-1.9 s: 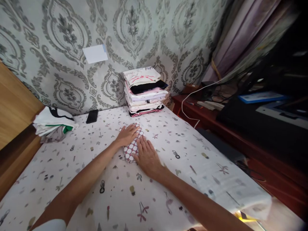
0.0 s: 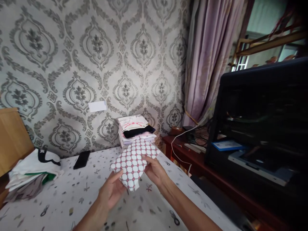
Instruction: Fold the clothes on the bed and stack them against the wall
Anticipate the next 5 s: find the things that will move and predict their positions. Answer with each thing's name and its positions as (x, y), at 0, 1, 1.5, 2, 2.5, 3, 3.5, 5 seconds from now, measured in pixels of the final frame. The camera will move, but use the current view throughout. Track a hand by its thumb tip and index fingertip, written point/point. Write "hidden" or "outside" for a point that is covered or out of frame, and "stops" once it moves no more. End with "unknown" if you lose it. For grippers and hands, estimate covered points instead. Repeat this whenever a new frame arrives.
white garment with red lattice pattern: (134, 162) (134, 121) (133, 121) stops
white T-shirt with black print: (38, 163) (38, 163) (40, 161) (33, 165) (79, 198) (98, 207) outside outside
left hand: (123, 169)/(123, 160) (119, 137)/(118, 131) (28, 168)/(34, 163) (31, 151)/(31, 155) (47, 151)/(64, 141) unknown
right hand: (142, 154)/(141, 149) (130, 123)/(130, 120) (129, 122)/(130, 119) (100, 149)/(99, 145) (69, 163)/(76, 158) (108, 171)/(109, 169) (133, 216)/(138, 195) outside

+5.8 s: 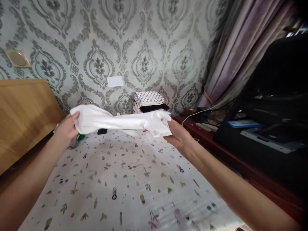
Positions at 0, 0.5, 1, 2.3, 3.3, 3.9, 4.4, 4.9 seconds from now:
white T-shirt with black print: (123, 122) (123, 154) (115, 171) (117, 168) (114, 164) (117, 163) (118, 168) (118, 170)
right hand: (156, 117)/(153, 115) (149, 160)/(153, 159) (164, 192)/(170, 194) (129, 122)/(129, 119) (155, 216)/(146, 193) (162, 200)/(161, 204) (132, 151)/(131, 145) unknown

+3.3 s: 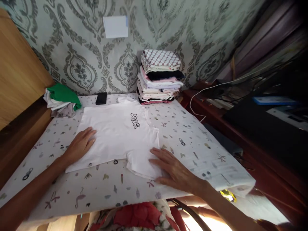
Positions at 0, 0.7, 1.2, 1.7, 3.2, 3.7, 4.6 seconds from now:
white T-shirt with black print: (116, 135) (119, 135) (120, 138) (119, 140) (117, 141) (121, 140) (120, 140)
left hand: (95, 139)/(97, 132) (105, 162)/(106, 168) (108, 122)/(106, 116) (96, 107)/(97, 104) (82, 122)/(86, 123) (131, 121)/(126, 119) (123, 120)/(124, 121)
right hand: (156, 180)/(148, 162) (165, 170)/(163, 172) (134, 123)/(133, 117) unknown

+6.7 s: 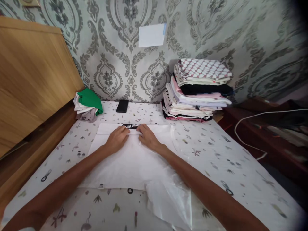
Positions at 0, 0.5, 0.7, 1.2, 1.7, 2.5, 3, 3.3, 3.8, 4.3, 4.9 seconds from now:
left hand: (128, 136)/(130, 136) (128, 136)/(130, 136) (128, 136)/(130, 138) (132, 135)/(133, 137) (130, 135)/(131, 138) (128, 135)/(128, 136) (104, 133)/(103, 136) (120, 127)/(122, 125) (112, 133)/(110, 124) (144, 158)/(147, 142) (94, 178)/(107, 170)
right hand: (141, 135)/(136, 131) (139, 134)/(138, 137) (138, 135)/(139, 138) (140, 139)/(139, 137) (148, 137)/(147, 139) (136, 134)/(133, 136) (135, 134)/(133, 136) (142, 128)/(138, 127) (156, 131)/(155, 125) (165, 150)/(162, 142) (186, 207)/(176, 206)

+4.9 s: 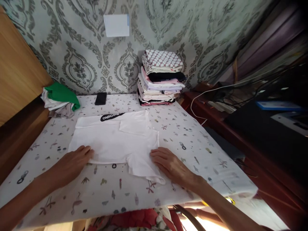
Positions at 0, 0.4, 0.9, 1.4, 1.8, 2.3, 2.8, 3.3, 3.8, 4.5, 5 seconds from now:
white T-shirt with black print: (117, 140) (116, 139) (116, 130) (113, 131) (115, 130) (118, 127) (116, 129) (114, 127) (114, 127) stops
left hand: (80, 165)/(93, 156) (81, 159)/(88, 156) (83, 136)/(83, 139) unknown
right hand: (155, 161)/(149, 163) (160, 173)/(151, 170) (146, 118)/(146, 121) (156, 134)/(154, 129) (157, 133)/(154, 129) (159, 132)/(155, 128) (159, 136)/(157, 126) (159, 136)/(156, 128) (161, 136)/(157, 129) (160, 134)/(155, 131) (139, 127)/(134, 125)

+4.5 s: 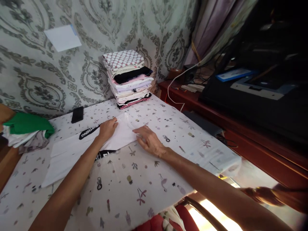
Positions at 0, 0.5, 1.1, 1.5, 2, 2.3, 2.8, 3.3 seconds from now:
white T-shirt with black print: (90, 146) (93, 146) (95, 144) (97, 144) (93, 146) (97, 145) (98, 143) (107, 138)
left hand: (117, 123)/(117, 122) (86, 143)/(87, 136) (66, 159)/(65, 163) (42, 163)/(46, 162) (50, 162)/(51, 160) (55, 146)/(53, 146) (56, 145)/(55, 144) (87, 130)/(85, 127)
right hand: (138, 137)/(133, 134) (116, 136)/(113, 134) (111, 133)/(109, 127) (111, 133)/(110, 128) (105, 135)/(104, 131) (48, 193)/(53, 181) (53, 176)/(51, 175) (88, 159)/(89, 153)

